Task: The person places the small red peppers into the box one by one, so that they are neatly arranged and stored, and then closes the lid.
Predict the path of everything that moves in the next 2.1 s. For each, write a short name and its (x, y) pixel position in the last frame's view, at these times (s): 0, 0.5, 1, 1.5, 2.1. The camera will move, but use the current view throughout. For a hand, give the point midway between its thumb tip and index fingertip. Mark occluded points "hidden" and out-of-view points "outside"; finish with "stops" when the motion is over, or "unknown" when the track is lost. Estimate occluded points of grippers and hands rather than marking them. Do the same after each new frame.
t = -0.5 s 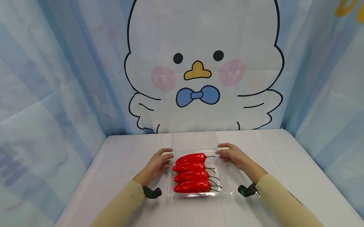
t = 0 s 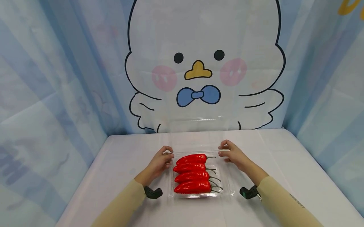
clear plastic box lid: (196, 134) (199, 172) stops
left hand: (175, 152) (174, 154) (172, 160) (171, 180) (174, 195)
right hand: (219, 149) (222, 154) (226, 160) (232, 185) (233, 196)

